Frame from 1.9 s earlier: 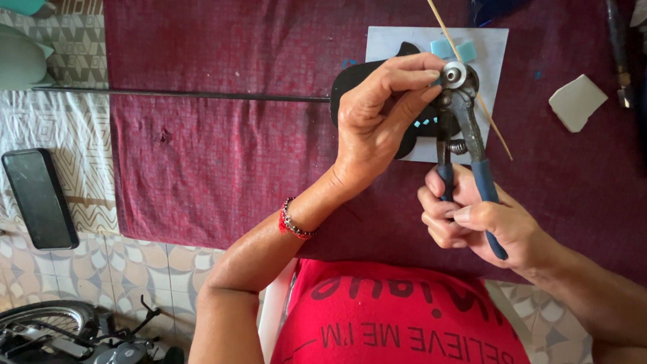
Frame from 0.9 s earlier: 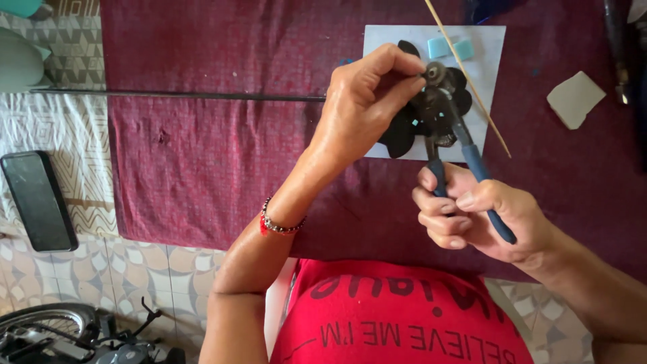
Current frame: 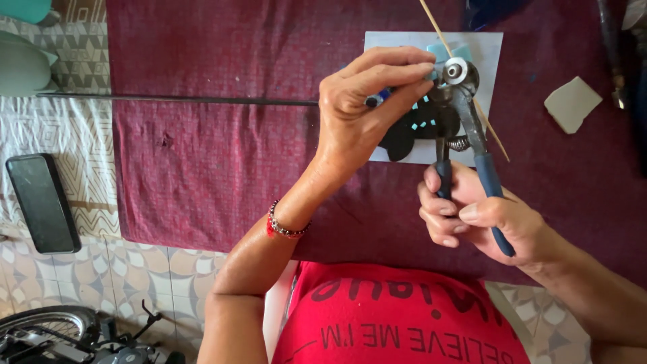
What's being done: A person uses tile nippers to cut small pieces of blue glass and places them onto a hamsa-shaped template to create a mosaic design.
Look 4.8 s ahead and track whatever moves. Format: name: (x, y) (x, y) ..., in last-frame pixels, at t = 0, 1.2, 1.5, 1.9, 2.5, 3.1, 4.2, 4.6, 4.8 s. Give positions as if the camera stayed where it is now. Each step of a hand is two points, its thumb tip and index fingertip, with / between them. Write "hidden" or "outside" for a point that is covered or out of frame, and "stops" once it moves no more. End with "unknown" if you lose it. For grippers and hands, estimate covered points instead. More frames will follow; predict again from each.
blue-handled tile nippers: (461, 140) (456, 139) (455, 140) (454, 140) (457, 136) (457, 138) (458, 135) (455, 134) (493, 117)
small light blue glass piece: (437, 73) (433, 77) (432, 77) (431, 79) (425, 77) (427, 80) (420, 74) (415, 79) hidden
left hand: (429, 84)/(433, 73) (428, 89)/(429, 82) (426, 87)/(426, 84) (427, 88)/(426, 85) (424, 88)/(425, 72) (422, 87)/(419, 88) (417, 82)/(411, 82) (407, 81)/(411, 80) (404, 75)/(406, 79)
right hand: (461, 212)/(437, 194) (456, 214)/(433, 193) (458, 216)/(431, 192) (458, 218)/(432, 191) (464, 213)/(438, 190) (466, 216)/(437, 192) (470, 211)/(445, 188) (473, 202)/(440, 186) (495, 197)/(464, 173)

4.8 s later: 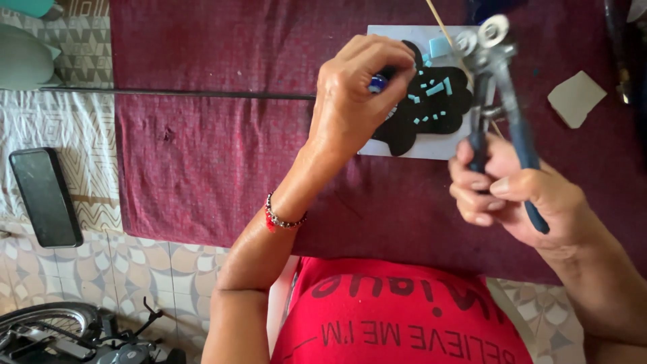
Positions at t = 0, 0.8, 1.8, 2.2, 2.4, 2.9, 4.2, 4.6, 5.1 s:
blue-handled tile nippers: (495, 109) (515, 103) (492, 105) (490, 104) (489, 105) (472, 112) (461, 124) stops
light blue glass strip: (436, 90) (436, 90) (436, 90) (441, 89) (436, 81) (416, 51) (426, 66) (427, 68) (425, 72)
left hand: (406, 68)/(407, 72) (419, 64)/(407, 68) (423, 88)/(415, 96) (425, 86)/(424, 94) (413, 85)/(412, 88) (408, 62)/(416, 45) (425, 74)/(423, 61) (423, 71)/(425, 67) (427, 80)/(418, 75)
right hand: (497, 190)/(466, 166) (503, 187)/(477, 160) (490, 187)/(461, 157) (489, 184)/(461, 155) (489, 187)/(459, 158) (477, 189)/(447, 165) (466, 196)/(441, 177) (466, 198)/(441, 177) (470, 201)/(444, 182)

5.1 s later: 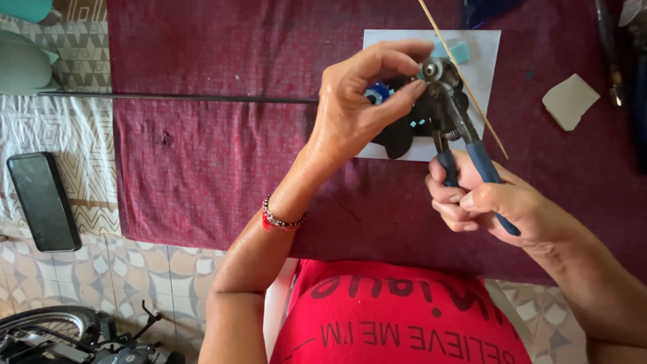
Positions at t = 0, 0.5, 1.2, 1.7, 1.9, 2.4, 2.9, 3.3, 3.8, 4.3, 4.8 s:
blue-handled tile nippers: (455, 129) (454, 133) (457, 132) (457, 131) (457, 130) (459, 139) (465, 134) (467, 130) (469, 124) (465, 128) (457, 130)
left hand: (422, 83)/(414, 78) (417, 88)/(411, 86) (418, 88)/(413, 83) (415, 75)/(410, 66) (423, 92)/(419, 66) (430, 97)/(432, 75) (436, 88)/(440, 61) (420, 77)/(416, 65) (419, 79)/(414, 74) (415, 70)/(418, 75) (415, 76)/(397, 72)
right hand: (466, 203)/(440, 183) (461, 206)/(441, 188) (460, 204)/(453, 190) (477, 202)/(442, 184) (477, 198)/(444, 188) (484, 210)/(425, 195) (487, 208)/(426, 186) (489, 204)/(430, 184) (482, 195)/(434, 174) (475, 198)/(429, 175) (466, 203)/(427, 177)

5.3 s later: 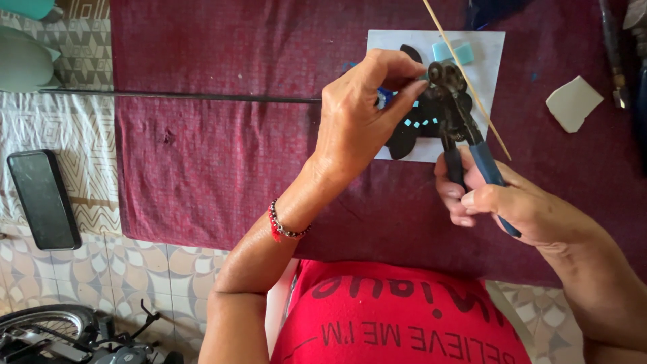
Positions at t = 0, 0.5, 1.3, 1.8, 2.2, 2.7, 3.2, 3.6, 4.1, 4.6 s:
left hand: (420, 84)/(414, 73) (430, 86)/(427, 55) (424, 92)/(420, 86) (422, 93)/(421, 82) (421, 96)/(422, 84) (428, 92)/(420, 88) (430, 95)/(425, 90) (429, 96)/(420, 87) (425, 92)/(422, 85) (424, 90)/(423, 87)
right hand: (466, 202)/(438, 179) (481, 201)/(452, 183) (481, 209)/(453, 192) (486, 206)/(459, 189) (490, 201)/(461, 186) (471, 211)/(439, 184) (478, 215)/(434, 184) (474, 210)/(445, 189) stops

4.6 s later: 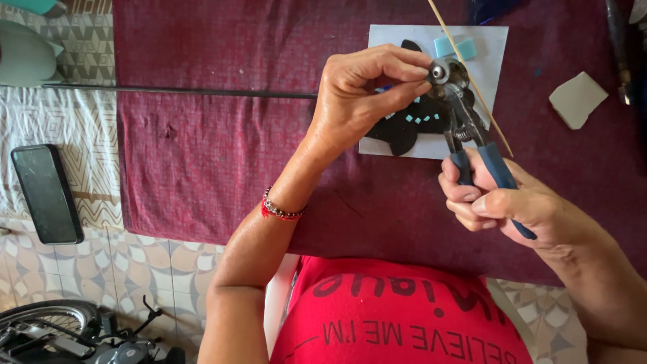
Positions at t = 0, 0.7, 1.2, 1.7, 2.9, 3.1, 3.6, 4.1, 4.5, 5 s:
left hand: (426, 85)/(425, 81) (425, 87)/(425, 83) (426, 87)/(425, 85) (426, 85)/(425, 84) (424, 85)/(423, 85) (426, 85)/(423, 81) (424, 85)/(423, 84) (420, 82)/(424, 75) (420, 80)/(429, 69) (420, 74)/(432, 69)
right hand: (474, 205)/(447, 185) (474, 202)/(450, 181) (478, 209)/(451, 181) (478, 206)/(450, 184) (478, 206)/(448, 186) (479, 207)/(448, 186) (463, 201)/(454, 186) (489, 202)/(457, 183) (500, 206)/(463, 185) (503, 196)/(455, 186)

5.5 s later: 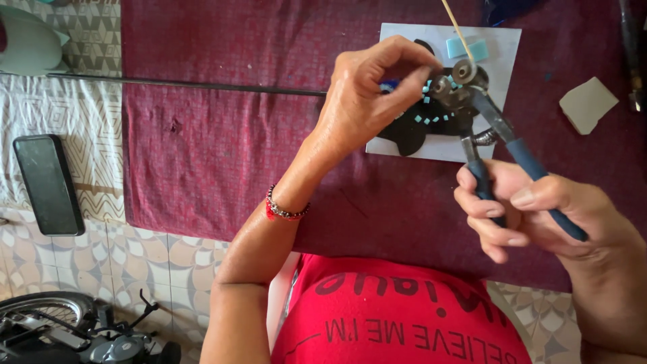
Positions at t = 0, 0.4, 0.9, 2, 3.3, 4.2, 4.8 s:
blue-handled tile nippers: (487, 132) (516, 115) (498, 122) (477, 130) (482, 123) (561, 21) (551, 21)
light blue glass strip: hidden hidden hidden (447, 69) (451, 71) (458, 81) hidden
left hand: (423, 70)/(432, 69) (414, 58)/(420, 63) (432, 64)/(440, 44) (440, 72)/(439, 69) (439, 72)/(439, 72) (440, 82)/(451, 82) (437, 83)/(432, 98)
right hand: (519, 205)/(468, 189) (512, 189)/(481, 168) (496, 193)/(465, 173) (470, 202)/(445, 172) (464, 186)/(464, 177) (457, 84)/(505, 59) (472, 88)/(514, 60)

